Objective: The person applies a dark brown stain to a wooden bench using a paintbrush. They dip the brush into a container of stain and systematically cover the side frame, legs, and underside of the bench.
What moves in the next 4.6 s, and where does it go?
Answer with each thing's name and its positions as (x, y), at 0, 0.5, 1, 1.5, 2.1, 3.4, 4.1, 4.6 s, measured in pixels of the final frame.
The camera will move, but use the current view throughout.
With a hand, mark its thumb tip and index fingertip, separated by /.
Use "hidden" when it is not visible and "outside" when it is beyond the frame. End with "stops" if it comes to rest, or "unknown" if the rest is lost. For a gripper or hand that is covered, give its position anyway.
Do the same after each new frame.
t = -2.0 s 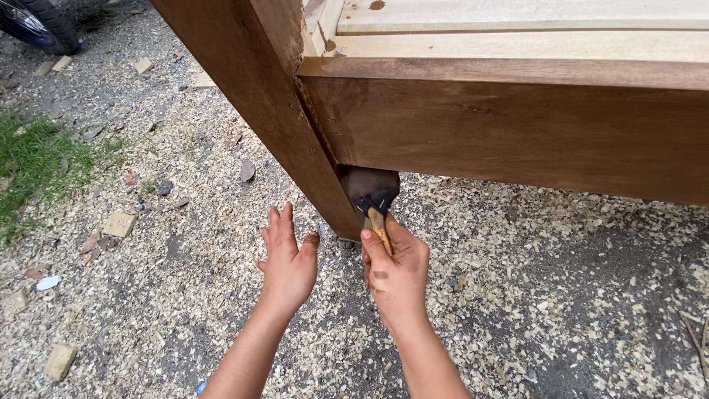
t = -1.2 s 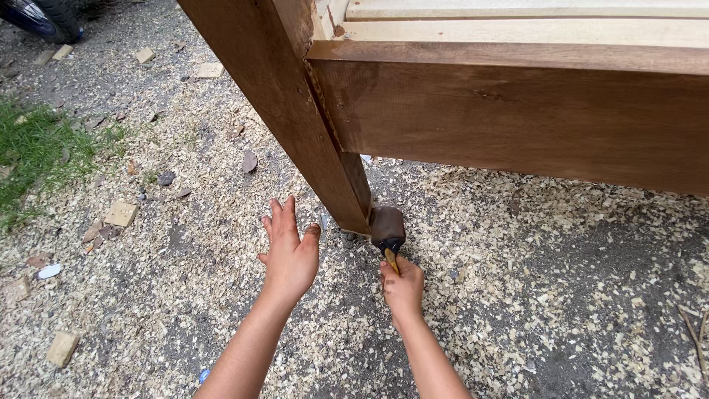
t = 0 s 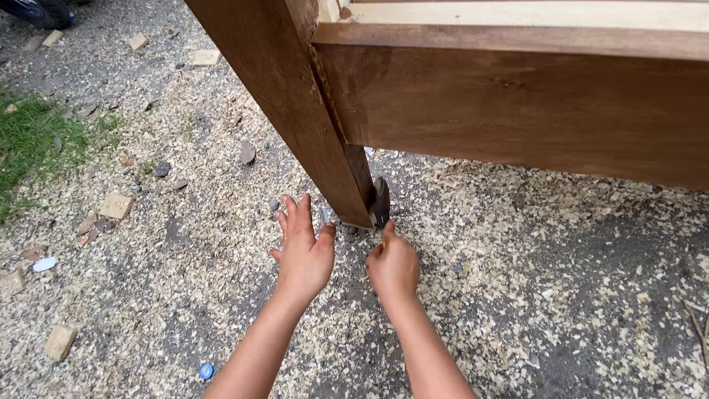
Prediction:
paintbrush with yellow handle and wrapped head: (381, 217) (378, 240) (378, 240) (389, 225) (391, 230) (397, 218) (394, 223) (395, 214)
left hand: (329, 224)/(301, 194) (326, 228)/(299, 197) (332, 226)/(306, 197) (329, 221)/(307, 196) (332, 223)/(311, 198) (336, 220)/(315, 196) stops
right hand: (376, 264)/(389, 239) (372, 271)/(376, 251) (375, 266)/(374, 259) (387, 255)/(380, 245) (388, 255)/(383, 250) (397, 234)/(400, 220) (395, 239)/(400, 225) (393, 233)/(388, 229)

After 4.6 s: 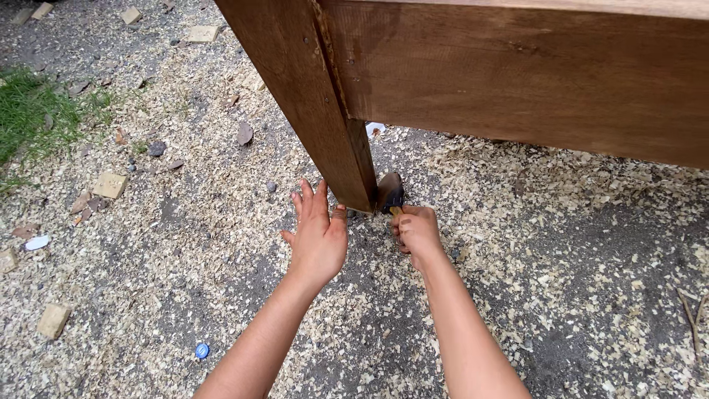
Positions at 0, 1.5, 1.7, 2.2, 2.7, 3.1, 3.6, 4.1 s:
paintbrush with yellow handle and wrapped head: (393, 201) (393, 185) (396, 185) (386, 185) (376, 162) (387, 194) (443, 136) (632, 133)
left hand: (340, 205)/(319, 181) (316, 199)/(292, 176) (308, 203)/(283, 181) (312, 202)/(288, 182) (310, 203)/(285, 182) (304, 198)/(279, 178) (265, 157)/(237, 138) (287, 147)/(266, 128)
right hand: (391, 219)/(386, 215) (399, 226)/(391, 210) (403, 223)/(395, 209) (385, 219)/(381, 212) (373, 203)/(372, 197) (392, 237)/(386, 218) (460, 179)/(467, 133) (679, 171)/(678, 139)

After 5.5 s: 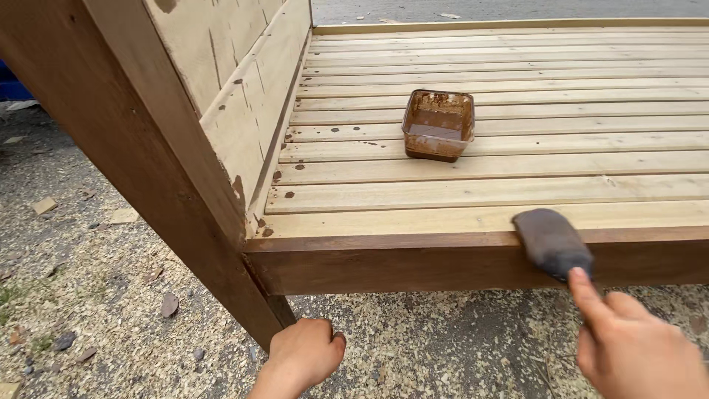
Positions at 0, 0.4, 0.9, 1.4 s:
paintbrush with yellow handle and wrapped head: (565, 260) (399, 277) (625, 366) (579, 310)
left hand: (338, 338)/(324, 351) (327, 340)/(318, 346) (341, 370)/(330, 373) (357, 386)/(347, 387)
right hand: (585, 322)/(578, 265) (450, 342)/(416, 279) outside/(646, 356) (628, 329)/(611, 319)

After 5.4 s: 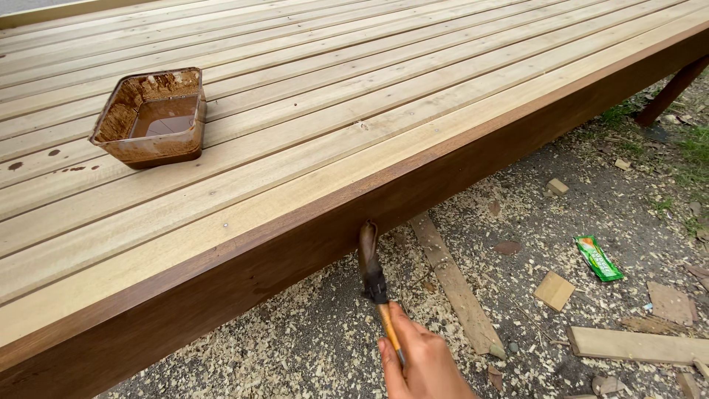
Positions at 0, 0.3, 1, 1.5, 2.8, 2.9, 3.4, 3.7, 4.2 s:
paintbrush with yellow handle and wrapped head: (376, 285) outside (112, 395) (35, 387) (298, 267) (342, 248) (160, 330) (122, 360) (98, 378)
right hand: (391, 338)/(392, 303) outside/(259, 388) (428, 240)/(436, 228) (106, 380)/(128, 360) (325, 272)/(327, 258) (367, 256)/(371, 246) (201, 336)/(213, 313) (168, 365)/(184, 346) (141, 373)/(152, 395)

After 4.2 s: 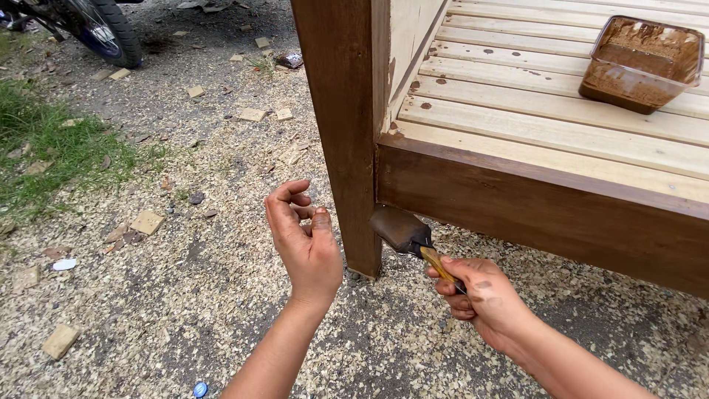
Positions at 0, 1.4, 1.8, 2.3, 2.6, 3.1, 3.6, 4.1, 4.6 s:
paintbrush with yellow handle and wrapped head: (419, 242) (465, 254) (454, 247) (434, 225) (465, 222) (440, 197) (434, 192) (452, 129) (439, 166)
left hand: (322, 211)/(307, 184) (337, 207)/(323, 185) (336, 210)/(323, 187) (337, 205)/(324, 187) (349, 209)/(338, 188) (342, 206)/(330, 187) (331, 209)/(320, 188) (336, 217)/(326, 197) (342, 215)/(330, 196)
right hand: (444, 264)/(435, 282) (479, 271)/(491, 280) (481, 270)/(492, 273) (462, 248)/(472, 246) (496, 250)/(506, 239) (464, 237)/(469, 217) (455, 229)/(465, 211) (477, 152)/(483, 160) (477, 168)/(472, 190)

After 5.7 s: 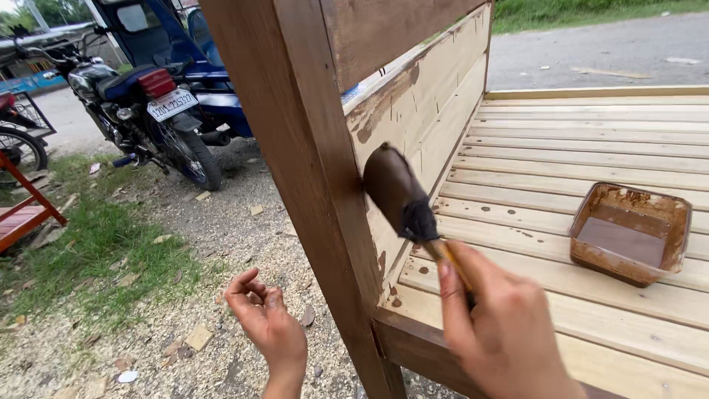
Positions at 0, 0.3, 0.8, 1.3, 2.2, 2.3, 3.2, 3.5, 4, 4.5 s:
paintbrush with yellow handle and wrapped head: (418, 219) (435, 356) outside outside (672, 281) stops
plastic container of brown stain: (629, 233) (629, 233) (629, 233) (629, 233) (629, 233) (629, 233) (629, 233) (620, 234) (555, 182) (535, 174)
left hand: (276, 288)/(257, 270) (337, 330)/(307, 308) outside (659, 371)/(649, 357) outside outside (535, 204)/(498, 179) (581, 293)/(552, 298) (505, 228)/(493, 231) (565, 147)/(537, 138)
right hand: (450, 277)/(452, 252) (462, 356)/(468, 350) outside outside outside outside outside (686, 221)/(645, 215) (551, 180)/(537, 186) (579, 146)/(560, 133)

